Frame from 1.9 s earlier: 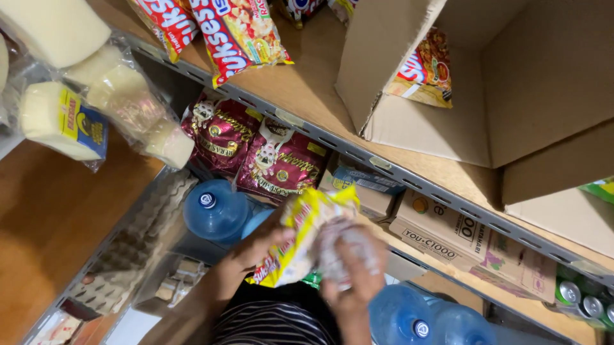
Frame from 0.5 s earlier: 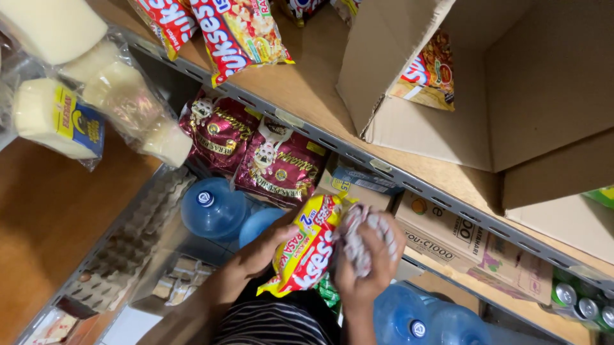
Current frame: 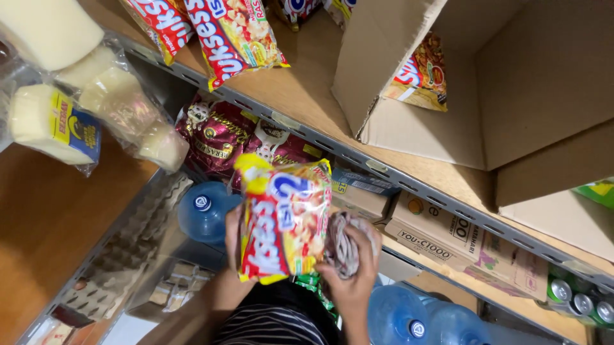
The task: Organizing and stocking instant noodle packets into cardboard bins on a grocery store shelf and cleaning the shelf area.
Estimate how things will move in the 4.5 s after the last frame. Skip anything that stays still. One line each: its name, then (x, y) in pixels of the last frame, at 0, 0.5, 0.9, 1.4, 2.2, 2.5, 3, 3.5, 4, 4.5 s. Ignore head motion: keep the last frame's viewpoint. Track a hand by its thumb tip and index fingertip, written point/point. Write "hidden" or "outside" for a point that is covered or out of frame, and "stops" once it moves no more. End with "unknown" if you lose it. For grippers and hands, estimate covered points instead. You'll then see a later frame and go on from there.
checkered cleaning cloth: (349, 244) (361, 290) (425, 270) (420, 273) (415, 273) (411, 270) (393, 254) (386, 263) (376, 242) (376, 240)
red and yellow Sukses's noodle packet: (285, 220) (392, 214) (533, 71) (479, 64) (472, 77) stops
red and yellow Sukses's noodle packet: (235, 36) (235, 36) (235, 36) (235, 36) (235, 36) (235, 36) (235, 36) (252, 50) (310, 232) (299, 241)
left hand: (240, 207)/(277, 194) (367, 265)/(355, 174) (501, 86)/(482, 46) (458, 83)/(450, 74) (452, 61)/(467, 37) (479, 108)/(476, 60) (282, 54)/(205, 19) (276, 74)/(213, 8) (308, 271)/(322, 198) (272, 231)/(312, 213)
right hand: (312, 265)/(341, 237) (387, 268)/(394, 240) (452, 286)/(452, 251) (438, 280)/(442, 255) (422, 269)/(432, 253) (417, 268)/(428, 252) (397, 255)/(408, 239) (384, 263)/(393, 244) (343, 243)/(363, 225) (347, 249)/(358, 230)

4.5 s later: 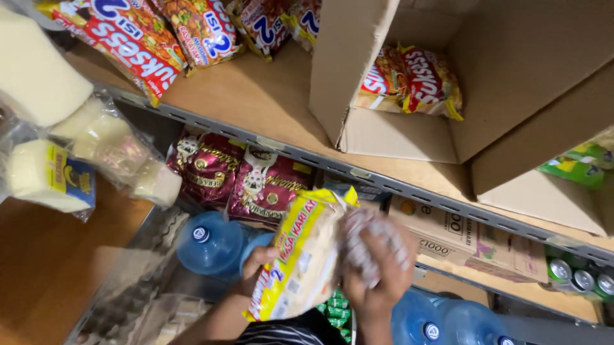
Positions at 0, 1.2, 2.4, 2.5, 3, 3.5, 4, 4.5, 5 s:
checkered cleaning cloth: (372, 244) (362, 270) (373, 285) (391, 272) (388, 261) (370, 286) (368, 265) (309, 291) (307, 304)
red and yellow Sukses's noodle packet: (301, 257) (302, 254) (333, 256) (335, 261) (318, 274) (313, 274) (317, 267) (305, 215) (287, 223)
left hand: (274, 249)/(310, 228) (268, 246)/(306, 224) (329, 273)/(324, 209) (331, 275)/(329, 213) (292, 254)/(326, 235) (288, 257)/(326, 227) (307, 258)/(328, 227) (264, 220)/(300, 207) (242, 233)/(267, 210)
right hand: (346, 256)/(353, 237) (339, 280)/(355, 264) (345, 283)/(357, 279) (356, 270)/(373, 262) (359, 268)/(372, 257) (343, 288)/(356, 278) (351, 265)/(364, 251) (306, 296)/(307, 287) (305, 304)/(310, 296)

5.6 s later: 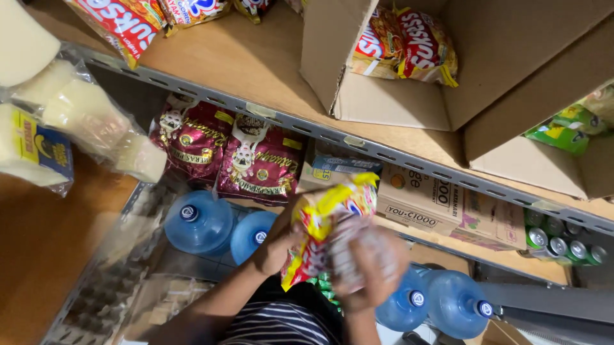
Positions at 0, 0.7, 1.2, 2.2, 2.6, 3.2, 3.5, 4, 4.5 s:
checkered cleaning cloth: (359, 251) (377, 236) (371, 250) (409, 251) (396, 219) (377, 232) (324, 295) (384, 251) (409, 12)
red and yellow Sukses's noodle packet: (324, 228) (327, 221) (328, 212) (341, 247) (343, 227) (318, 214) (327, 216) (417, 174) (406, 43)
left hand: (295, 220)/(321, 192) (286, 203)/(312, 183) (302, 199)/(301, 171) (325, 217)/(335, 187) (345, 245)/(341, 194) (283, 232)/(304, 191) (278, 223)/(304, 188) (343, 198)/(342, 152) (306, 190)/(310, 158)
right hand: (345, 252)/(354, 238) (374, 235)/(381, 210) (341, 260)/(363, 247) (389, 258)/(413, 247) (373, 226)/(395, 214) (366, 237)/(386, 220) (372, 266)/(352, 231) (416, 228)/(434, 213) (395, 49)/(387, 17)

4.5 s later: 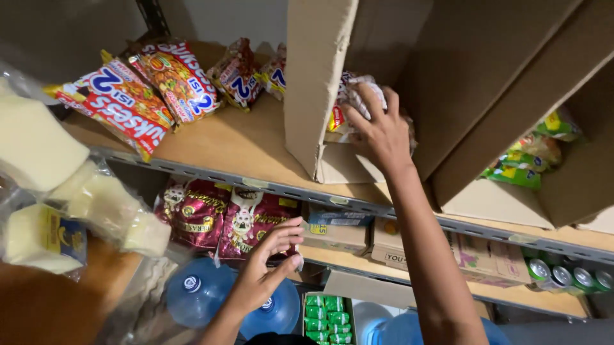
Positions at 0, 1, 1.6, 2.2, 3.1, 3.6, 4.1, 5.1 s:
checkered cleaning cloth: (366, 98) (390, 257) (371, 278) (330, 259) (367, 281) (380, 286) (359, 299) (378, 299)
red and yellow Sukses's noodle packet: (369, 120) (370, 107) stops
red and yellow Sukses's noodle packet: (275, 74) (275, 74) (219, 131) (280, 262) (300, 274) (300, 289) (345, 258) (313, 313)
left hand: (299, 259)/(300, 227) (260, 82)/(251, 57) (176, 125)/(181, 121) (232, 313)/(231, 312) (244, 275)/(250, 269) (242, 266)/(245, 255) (289, 262)/(292, 252) (310, 300)/(333, 264)
right hand: (362, 125)/(350, 104) (369, 256)/(396, 245) (368, 273)/(397, 255) (286, 288)/(311, 260) (339, 287)/(346, 279) (355, 286)/(364, 273) (336, 304)/(346, 297) (353, 300)/(363, 290)

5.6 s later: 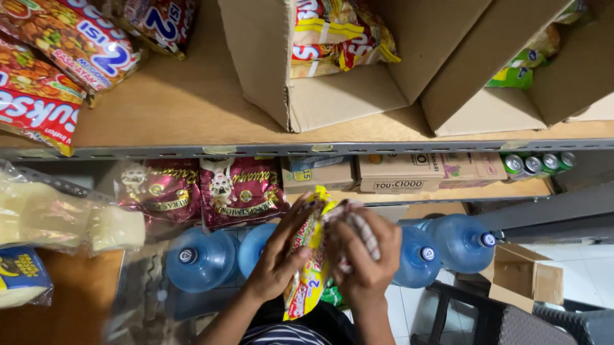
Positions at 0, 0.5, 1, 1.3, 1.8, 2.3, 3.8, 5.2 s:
checkered cleaning cloth: (353, 235) (354, 241) (361, 238) (326, 281) (343, 263) (366, 259) (383, 237) (379, 242)
red and yellow Sukses's noodle packet: (309, 257) (303, 251) (304, 269) (289, 241) (263, 239) (318, 218) (305, 267) (310, 232)
left hand: (309, 249)/(313, 205) (296, 249)/(300, 203) (287, 308)/(306, 258) (248, 279)/(272, 255) (232, 227)/(278, 203) (267, 229)/(274, 200) (295, 251)/(317, 220) (263, 214)/(301, 207)
right hand: (331, 240)/(338, 223) (326, 251)/(329, 236) (339, 248)/(345, 238) (315, 285)/(316, 278) (314, 271)/(329, 248) (324, 275)/(359, 243) (357, 236)/(368, 224) (350, 245)/(360, 230)

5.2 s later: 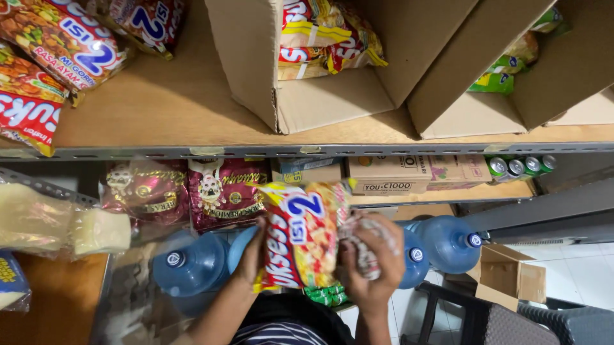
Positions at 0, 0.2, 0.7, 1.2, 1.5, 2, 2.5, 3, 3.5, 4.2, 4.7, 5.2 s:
checkered cleaning cloth: (370, 244) (366, 246) (367, 224) (365, 220) (297, 266) (314, 265) (389, 265) (385, 242) (374, 255) (385, 255) (368, 249) (323, 241)
red and yellow Sukses's noodle packet: (302, 235) (306, 240) (312, 244) (318, 244) (297, 205) (276, 203) (343, 236) (344, 248) outside (350, 0) outside outside
left hand: (255, 217)/(293, 210) (273, 222)/(293, 208) (299, 236)/(300, 204) (315, 249)/(306, 215) (279, 228)/(258, 203) (246, 225)/(246, 208) (297, 223)/(295, 196) (331, 281)/(311, 192) (395, 9)/outside outside (393, 51)/(375, 28) (127, 33)/outside
right hand: (341, 248)/(352, 232) (353, 248)/(360, 235) (341, 230)/(353, 213) (344, 223)/(354, 208) (297, 269)/(298, 249) (305, 265)/(310, 250) (365, 296)/(380, 250) (366, 244)/(372, 230) (361, 254)/(364, 240) (377, 251)/(382, 237) (361, 246)/(363, 233) (318, 232)/(315, 220)

